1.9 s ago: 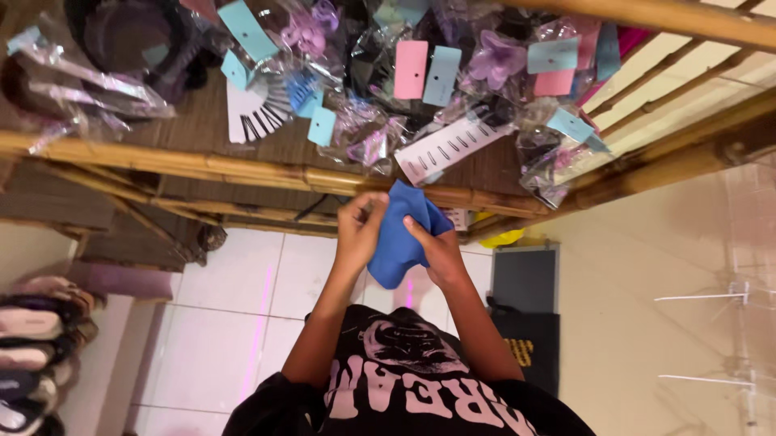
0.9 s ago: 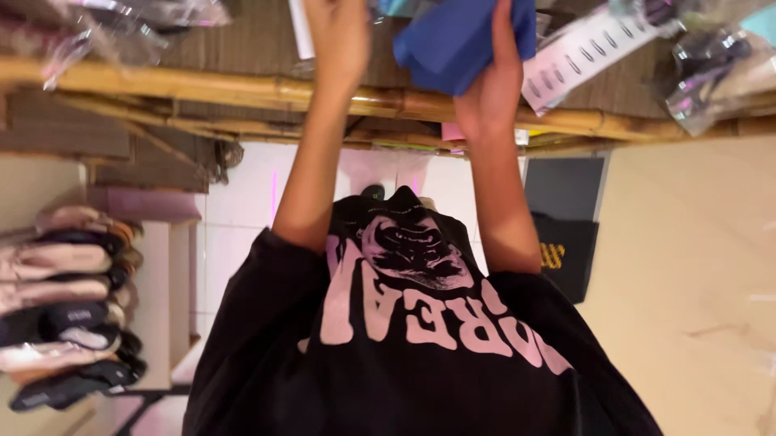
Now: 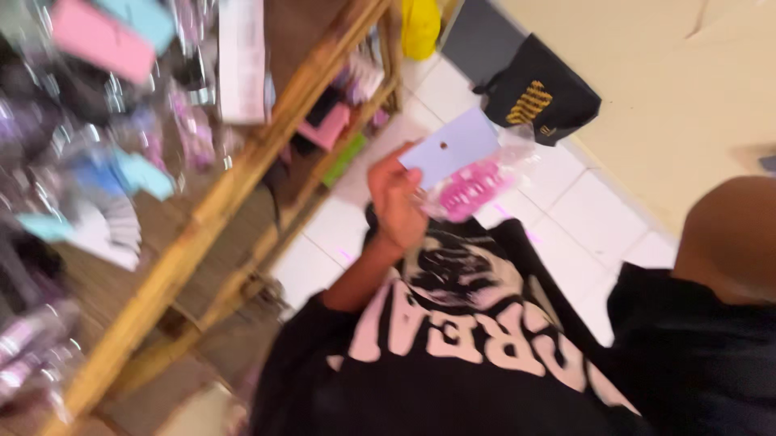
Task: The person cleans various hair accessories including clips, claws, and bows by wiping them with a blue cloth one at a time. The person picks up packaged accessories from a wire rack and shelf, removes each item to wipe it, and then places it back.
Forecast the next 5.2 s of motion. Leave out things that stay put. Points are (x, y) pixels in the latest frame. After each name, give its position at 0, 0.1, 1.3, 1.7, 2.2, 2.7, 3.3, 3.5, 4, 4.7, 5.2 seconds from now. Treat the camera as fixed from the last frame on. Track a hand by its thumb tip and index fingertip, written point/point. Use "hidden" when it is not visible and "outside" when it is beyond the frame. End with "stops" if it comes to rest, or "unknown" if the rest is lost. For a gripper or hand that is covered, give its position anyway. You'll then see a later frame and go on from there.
blue cloth: hidden hidden (675, 149) (674, 143) (720, 175) (607, 182) (630, 191) (734, 237) (661, 197) (641, 193) (620, 202)
pink flower clip packet with blue card: (467, 173) (480, 181) (589, 126) (586, 126) (556, 195) (567, 124) (588, 140) (576, 151) (582, 147) (581, 143) (576, 133)
left hand: (401, 177)/(406, 158) (427, 172)/(439, 164) (593, 135)/(622, 136) (589, 122)/(620, 135) (644, 155)/(676, 162) (647, 70)/(692, 59) (663, 74)/(711, 83) (677, 72)/(725, 78) (696, 86)/(757, 97) (666, 93)/(712, 85) (686, 61)/(736, 40)
right hand: (502, 260)/(482, 238) (529, 251)/(506, 225) (634, 162)/(682, 125) (627, 167)/(684, 119) (698, 185)/(763, 159) (579, 207)/(605, 168) (594, 202)/(614, 179) (758, 258)/(727, 233) (613, 214)/(646, 190) (602, 213)/(643, 181) (678, 216)/(646, 184)

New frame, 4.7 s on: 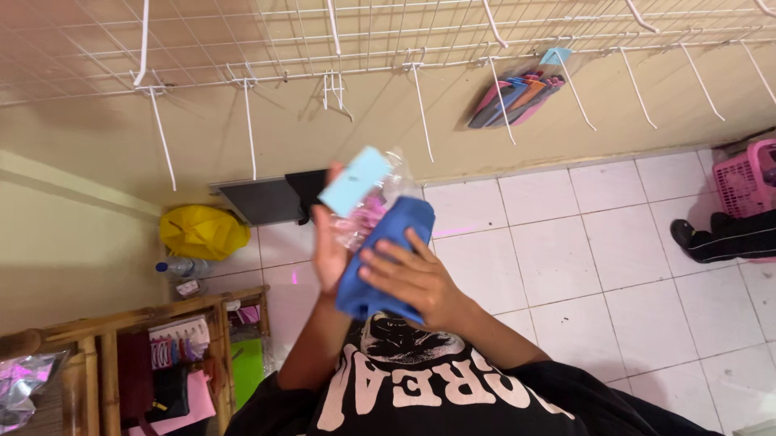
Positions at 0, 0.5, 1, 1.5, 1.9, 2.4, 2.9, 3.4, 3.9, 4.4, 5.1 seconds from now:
blue cloth: (388, 254) (399, 251) (391, 259) (507, 211) (418, 224) (458, 218) (404, 241) (387, 264) (396, 224) (392, 252) (493, 223)
pink flower clip packet with blue card: (366, 201) (351, 205) (375, 197) (405, 221) (407, 190) (425, 253) (385, 193) (356, 198) (398, 187) (378, 199) (370, 222)
left hand: (319, 208)/(345, 167) (290, 207)/(311, 157) (339, 192)/(362, 166) (362, 211)/(388, 202) (398, 239)/(422, 215) (405, 238)/(435, 230) (359, 218)/(405, 208) (314, 199)/(344, 162) (350, 220)/(397, 202) (307, 218)/(372, 172) (303, 205)/(340, 161)
right hand: (387, 285)/(376, 253) (434, 226)/(401, 223) (393, 248)/(394, 233) (479, 229)/(493, 193) (421, 244)/(426, 203) (438, 252)/(438, 216) (403, 277)/(390, 238) (395, 284)/(376, 265) (385, 252)/(375, 215) (378, 282)/(361, 259) (507, 225)/(497, 200)

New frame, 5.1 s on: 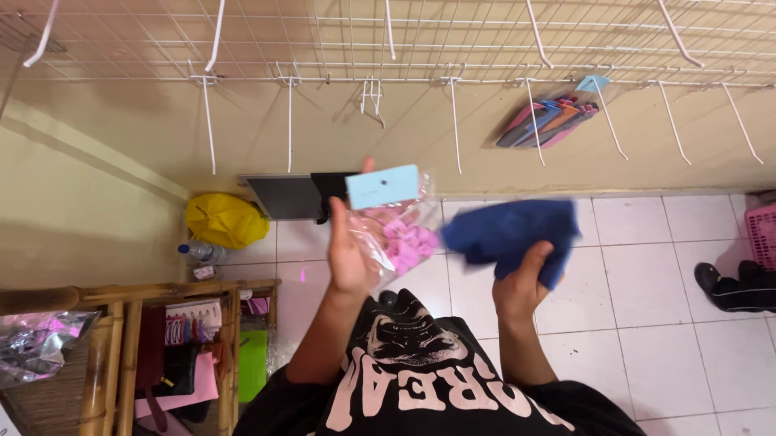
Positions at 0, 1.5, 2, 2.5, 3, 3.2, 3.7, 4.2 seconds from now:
blue cloth: (515, 236) (408, 239) (447, 256) (483, 253) (513, 206) (510, 210) (485, 208) (489, 206)
pink flower clip packet with blue card: (394, 222) (408, 202) (380, 209) (380, 209) (445, 166) (437, 178) (416, 157) (400, 196)
left hand: (331, 198)/(371, 159) (368, 206)/(411, 181) (307, 186)/(346, 141) (302, 176)/(349, 129) (399, 215)/(401, 189) (388, 206)/(391, 217) (432, 232)/(429, 224) (279, 232)/(364, 156)
right hand: (529, 239)/(522, 213) (410, 259)/(404, 234) (471, 232)/(446, 222) (495, 215)/(463, 199) (549, 183)/(511, 164) (547, 181)/(515, 165) (519, 185)/(484, 160) (510, 175)/(480, 163)

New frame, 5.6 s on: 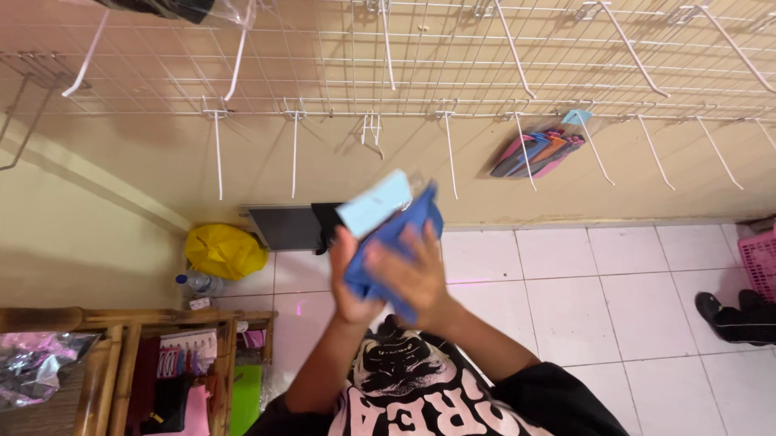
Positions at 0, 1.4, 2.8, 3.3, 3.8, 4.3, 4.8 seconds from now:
blue cloth: (394, 254) (478, 248) (463, 279) (446, 260) (526, 65) outside outside
pink flower clip packet with blue card: (378, 208) (395, 248) (373, 256) (379, 216) (425, 26) outside outside
left hand: (342, 235)/(382, 221) (313, 233)/(374, 197) (344, 226)/(361, 225) (355, 219)/(368, 197) (428, 6)/outside outside outside
right hand: (396, 270)/(392, 243) (494, 222)/(456, 212) (455, 250)/(415, 238) (472, 255)/(453, 199) (579, 37)/(533, 9) outside outside

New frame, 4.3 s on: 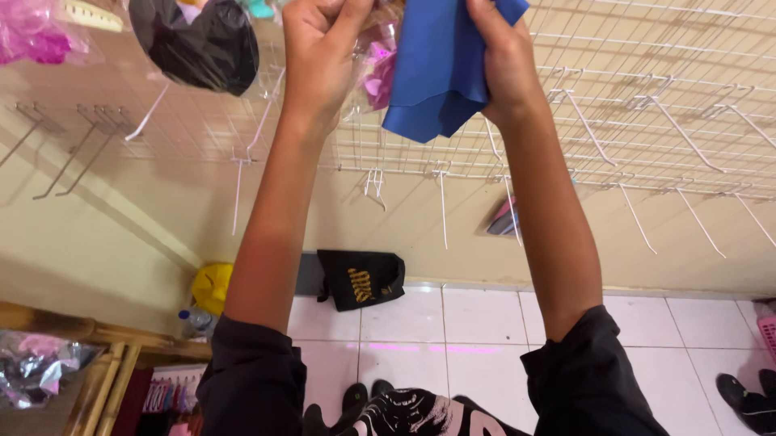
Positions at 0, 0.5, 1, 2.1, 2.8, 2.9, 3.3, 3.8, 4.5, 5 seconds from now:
blue cloth: (439, 67) (484, 60) (530, 54) (553, 74) (496, 96) (497, 101) (479, 225) (296, 322) outside outside
pink flower clip packet with blue card: (381, 63) (412, 57) (434, 45) (452, 61) (428, 66) (433, 55) (418, 53) (418, 53) hidden hidden
left hand: outside/(387, 3) outside outside outside outside outside (406, 261)/(356, 208) (283, 331)/(281, 319) outside outside
right hand: outside (536, 11)/(483, 2) outside outside (521, 29)/outside (513, 38)/outside (478, 198)/(455, 174) (300, 297)/(300, 296) outside outside

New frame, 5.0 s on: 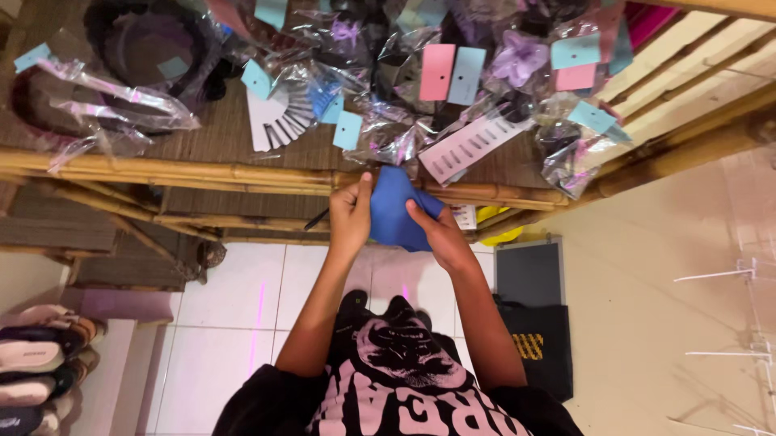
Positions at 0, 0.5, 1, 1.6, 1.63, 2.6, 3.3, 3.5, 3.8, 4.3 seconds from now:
blue cloth: (399, 210) (406, 170) (420, 179) (644, 384) (658, 400) outside outside outside outside outside
dark hair clip packet with blue card: (378, 136) (378, 136) (391, 151) (616, 302) (628, 320) outside outside outside outside outside
left hand: (367, 177)/(373, 207) (371, 148)/(351, 130) (370, 165)/(369, 168) (644, 326)/(675, 306) (664, 338)/(695, 326) outside outside outside outside outside
right hand: (411, 203)/(403, 197) (417, 168)/(434, 151) (444, 179)/(439, 168) (696, 429)/(686, 383) outside/(698, 400) outside outside outside outside outside

